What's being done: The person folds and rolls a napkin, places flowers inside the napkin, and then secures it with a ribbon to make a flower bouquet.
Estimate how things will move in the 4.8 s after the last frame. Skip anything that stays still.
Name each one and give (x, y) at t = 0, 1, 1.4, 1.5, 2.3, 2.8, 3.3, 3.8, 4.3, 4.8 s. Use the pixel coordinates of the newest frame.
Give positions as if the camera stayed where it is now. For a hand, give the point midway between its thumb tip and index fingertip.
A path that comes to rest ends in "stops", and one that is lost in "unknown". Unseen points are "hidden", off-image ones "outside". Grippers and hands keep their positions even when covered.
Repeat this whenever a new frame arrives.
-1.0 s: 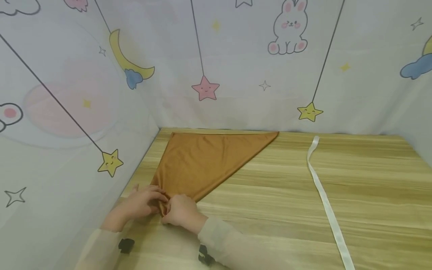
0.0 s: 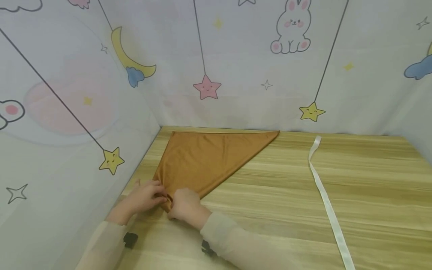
left hand: (164, 198) (166, 195) (167, 193) (167, 192) (163, 194) (168, 189) (171, 186) (172, 187) (170, 189) (176, 187)
right hand: (171, 212) (176, 205) (176, 205) (176, 203) (181, 204) (177, 205) (184, 200) (185, 201) (185, 201) (189, 198)

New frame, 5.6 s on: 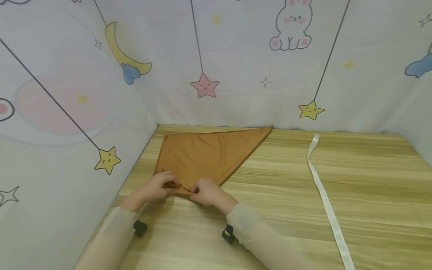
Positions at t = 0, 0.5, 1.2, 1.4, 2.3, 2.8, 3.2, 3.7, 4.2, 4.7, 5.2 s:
orange-brown cloth napkin: (202, 158) (203, 159) (207, 161) (207, 162) (209, 164) (211, 166) (211, 168) (213, 169) (218, 173) stops
left hand: (174, 189) (177, 191) (181, 192) (181, 189) (189, 190) (189, 196) (192, 196) (197, 198) (202, 204) (207, 203) (208, 199)
right hand: (190, 196) (192, 196) (199, 200) (200, 200) (206, 202) (210, 205) (212, 206) (219, 209) (229, 208) (237, 209) (239, 209)

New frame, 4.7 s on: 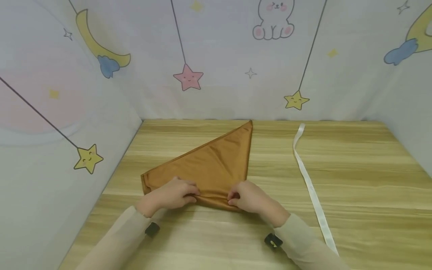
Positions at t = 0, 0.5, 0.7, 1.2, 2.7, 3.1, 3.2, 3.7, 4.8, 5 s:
left hand: (195, 198) (196, 194) (195, 198) (197, 195) (199, 191) (199, 195) (198, 195) (200, 192) (202, 189) (203, 189)
right hand: (224, 202) (227, 202) (227, 200) (227, 200) (228, 197) (228, 193) stops

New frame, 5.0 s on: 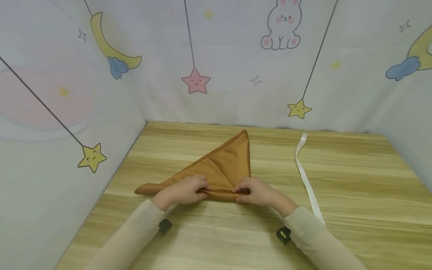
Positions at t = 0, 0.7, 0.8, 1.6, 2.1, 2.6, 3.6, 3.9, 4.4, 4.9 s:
orange-brown cloth napkin: (212, 173) (214, 173) (214, 173) (215, 171) (216, 171) (217, 171) (218, 168) stops
left hand: (205, 193) (208, 190) (208, 190) (208, 190) (209, 186) (211, 186) (216, 183) (218, 184) (220, 184) (222, 183)
right hand: (231, 195) (233, 194) (232, 194) (233, 190) (233, 190) (233, 189) (233, 188) stops

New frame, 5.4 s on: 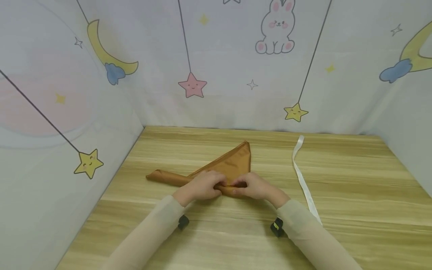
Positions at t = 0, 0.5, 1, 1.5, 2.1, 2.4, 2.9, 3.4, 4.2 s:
orange-brown cloth napkin: (217, 169) (217, 168) (217, 169) (217, 169) (218, 170) (217, 170) (215, 172) (215, 173) (210, 178)

